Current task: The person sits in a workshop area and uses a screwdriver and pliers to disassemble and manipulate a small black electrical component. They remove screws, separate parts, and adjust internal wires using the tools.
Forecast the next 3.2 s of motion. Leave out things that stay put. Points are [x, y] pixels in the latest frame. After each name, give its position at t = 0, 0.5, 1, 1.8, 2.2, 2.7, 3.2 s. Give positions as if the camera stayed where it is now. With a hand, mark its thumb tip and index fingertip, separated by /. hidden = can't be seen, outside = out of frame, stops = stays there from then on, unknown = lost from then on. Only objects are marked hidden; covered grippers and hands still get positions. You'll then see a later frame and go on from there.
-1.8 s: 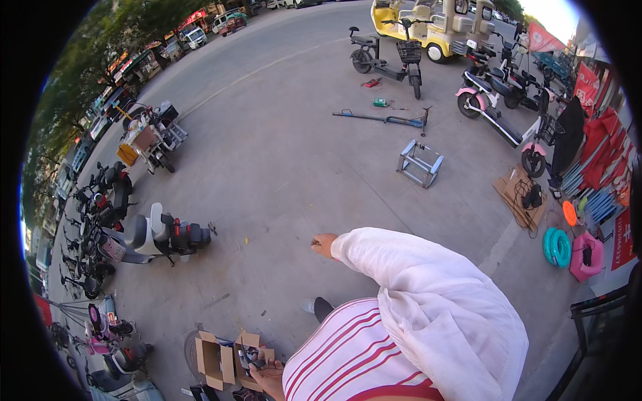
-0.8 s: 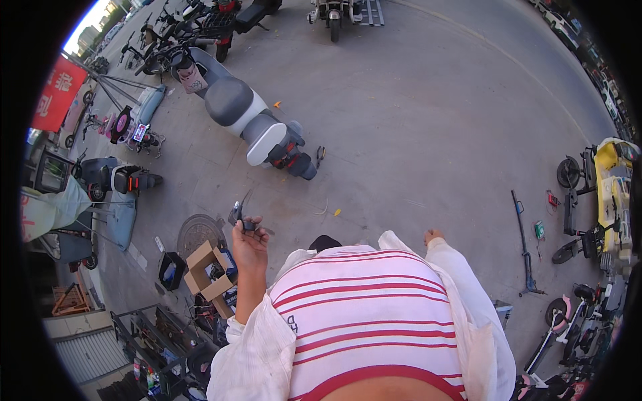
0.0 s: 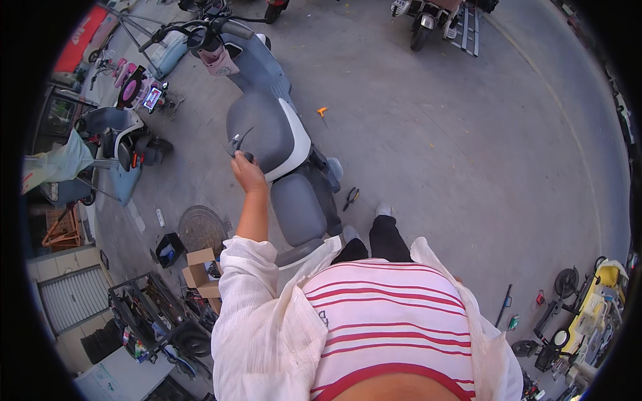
black brake lever assembly with wire: [238, 148] [244, 103] hidden hidden hidden hidden [240, 107]
orange T-handle hex key: [322, 112] [322, 112] [322, 112] [353, 174] [354, 188] [309, 156] [350, 136]
black and yellow pliers: [351, 197] [351, 197] [351, 197] [351, 197] [352, 204] [314, 164] [358, 144]
left hand: [236, 153]/[244, 152] [252, 104]/[245, 109] [233, 116]/[229, 119] [250, 116]/[247, 121] [256, 117]/[252, 122] [253, 116]/[248, 121] [247, 111]/[241, 115]
right hand: [443, 280]/[445, 283] [361, 116]/[362, 119] [326, 130]/[326, 125] [352, 190]/[359, 194] [351, 201]/[360, 203] [316, 167]/[320, 165] [356, 150]/[362, 150]

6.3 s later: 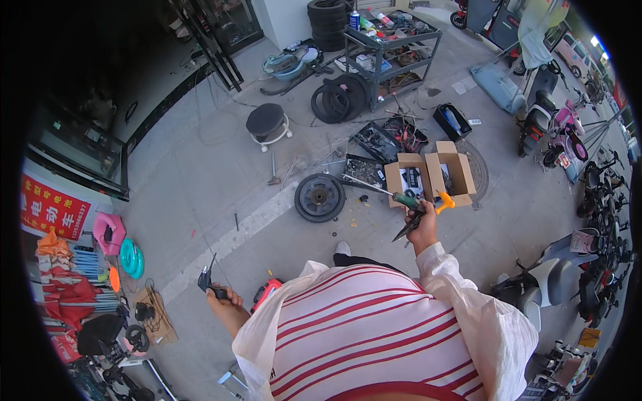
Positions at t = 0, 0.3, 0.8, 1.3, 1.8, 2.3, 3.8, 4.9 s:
black brake lever assembly with wire: [209, 283] [180, 247] [168, 145] [205, 108] [273, 54] [338, 53] [338, 123] [323, 119]
orange T-handle hex key: [444, 203] [382, 144] [368, 112] [380, 63] [384, 55] [335, 129] [307, 141] [307, 141]
black and yellow pliers: [409, 226] [341, 168] [320, 119] [342, 77] [357, 50] [310, 116] [297, 164] [297, 164]
green-handled screwdriver: [401, 199] [369, 153] [374, 130] [381, 84] [364, 115] [348, 147] stops
round black rolling stool: [267, 121] [267, 121] [267, 121] [267, 121] [267, 121] [267, 121] [280, 123] [281, 131]
left hand: [209, 288]/[221, 285] [175, 247]/[185, 246] [164, 146]/[172, 148] [199, 107]/[205, 113] [268, 51]/[270, 58] [338, 50]/[335, 55] [339, 122]/[337, 125] [321, 116]/[321, 122]
right hand: [427, 200]/[420, 203] [354, 140]/[353, 144] [338, 101]/[335, 103] [362, 49]/[359, 51] [366, 45]/[362, 47] [328, 117]/[325, 120] [273, 122]/[271, 124] [309, 141]/[311, 143]

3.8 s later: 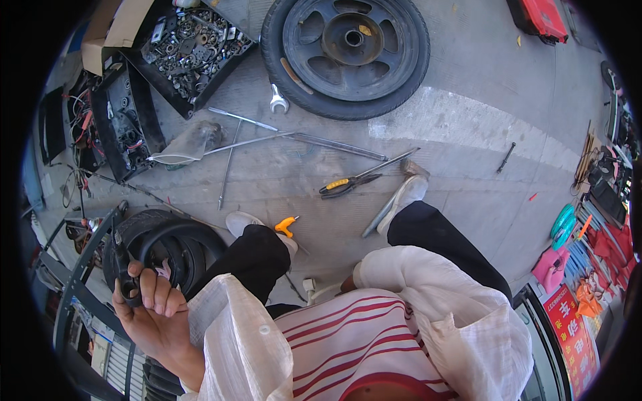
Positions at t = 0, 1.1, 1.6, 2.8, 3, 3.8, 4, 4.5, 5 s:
black brake lever assembly with wire: [125, 276] [170, 355] outside outside outside [163, 369] [174, 367] [163, 373] [147, 357]
orange T-handle hex key: [287, 227] [287, 227] [287, 227] [287, 227] [287, 227] [319, 198] [322, 201] [322, 207] [312, 210]
left hand: [120, 282]/[132, 272] [178, 369]/[182, 341] outside outside outside [184, 382]/[161, 360] [193, 383]/[165, 351] [177, 385]/[166, 364] [181, 371]/[154, 346]
right hand: [336, 305]/[340, 299] [282, 234]/[280, 223] outside [275, 257]/[273, 240] [301, 233]/[292, 227] [313, 193]/[315, 188] [323, 199]/[322, 193] [330, 218]/[327, 203] [316, 214]/[315, 206]

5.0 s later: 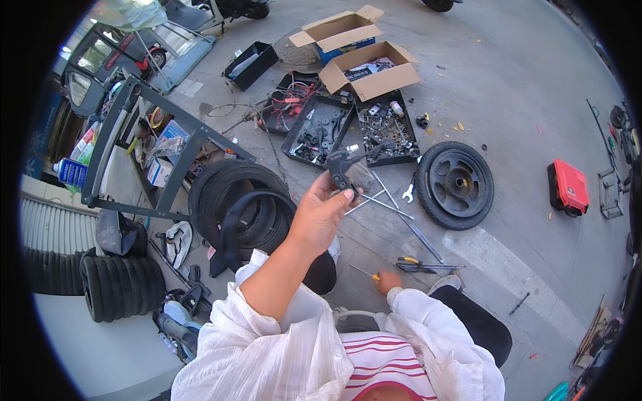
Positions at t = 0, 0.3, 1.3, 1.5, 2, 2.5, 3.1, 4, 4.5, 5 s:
black brake lever assembly with wire: [341, 168] [333, 144] [345, 156] [343, 158] [335, 166] [337, 184] [341, 182] [359, 205] [367, 211] [368, 211]
orange T-handle hex key: [376, 278] [399, 216] [443, 248] [442, 243] [424, 252] [392, 248] [391, 277] [372, 294] [379, 297] [375, 301]
left hand: [350, 192]/[348, 173] [346, 174]/[337, 149] [359, 191]/[343, 162] [352, 188]/[336, 163] [342, 192]/[328, 166] [336, 200]/[335, 174] [341, 202]/[338, 172] [347, 219]/[360, 193] [354, 224]/[369, 200] [354, 224]/[369, 200]
right hand: [377, 281]/[379, 277] [396, 225]/[403, 220] [438, 254]/[438, 243] [450, 240]/[430, 232] [449, 236]/[410, 241] [392, 267]/[387, 252] [382, 258]/[374, 261] [365, 273]/[360, 271] [364, 270]/[376, 272] [365, 267]/[364, 270]

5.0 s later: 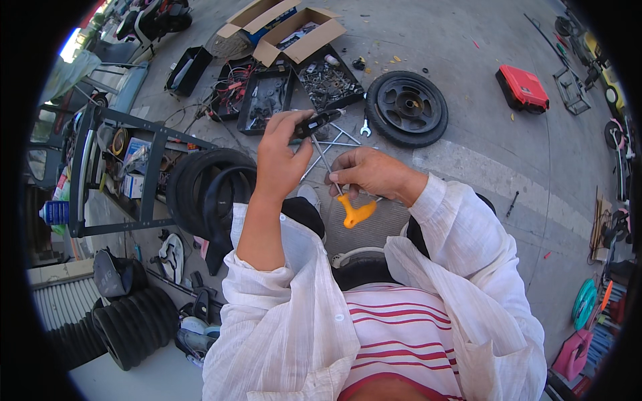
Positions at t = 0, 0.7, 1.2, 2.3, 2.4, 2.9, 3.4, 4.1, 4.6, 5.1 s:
black brake lever assembly with wire: [313, 123] [316, 124] [317, 122] [316, 122] [316, 123] [316, 123] [303, 117] [328, 124] [297, 118] [304, 133]
orange T-handle hex key: [354, 212] [362, 213] [356, 211] [356, 211] [364, 212] [356, 211] [367, 214] [378, 227] stops
left hand: [306, 140]/[310, 113] [309, 141]/[312, 115] [308, 138]/[311, 113] [310, 140]/[310, 114] [311, 140]/[311, 114] [310, 141]/[310, 115] [305, 134]/[296, 112] [322, 141]/[317, 118] [288, 134]/[300, 112] [307, 139]/[317, 127]
right hand: [330, 176]/[332, 183] [331, 174]/[339, 179] [329, 168]/[333, 177] [327, 165]/[330, 176] [328, 164]/[333, 173] [329, 164]/[329, 172] [326, 175]/[341, 178] [330, 141]/[335, 143] [350, 136]/[339, 137] [336, 148]/[326, 141]

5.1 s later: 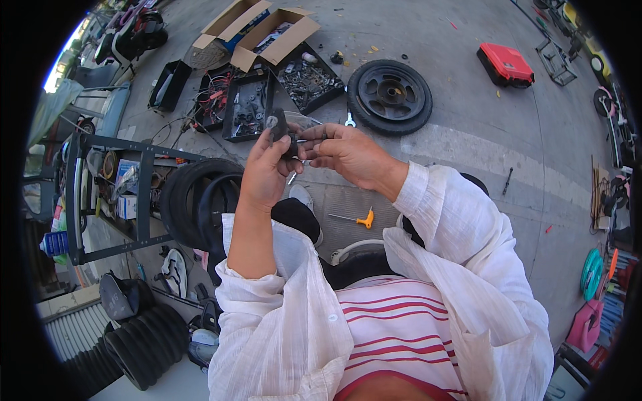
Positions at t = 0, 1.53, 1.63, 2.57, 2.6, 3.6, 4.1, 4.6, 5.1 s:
black brake lever assembly with wire: [282, 134] [313, 153] [314, 154] [254, 149] [254, 149] [262, 152] stops
left hand: [285, 140]/[294, 126] [323, 157]/[316, 142] [321, 157]/[314, 144] [286, 147]/[290, 135] [286, 148]/[290, 136] [298, 147]/[296, 138] stops
right hand: [315, 145]/[305, 140] [327, 133]/[313, 128] [328, 131]/[313, 126] [318, 146]/[316, 134] [318, 146]/[317, 135] [318, 141]/[325, 147] [316, 138]/[323, 146] [319, 135]/[324, 152] [317, 136]/[326, 153]

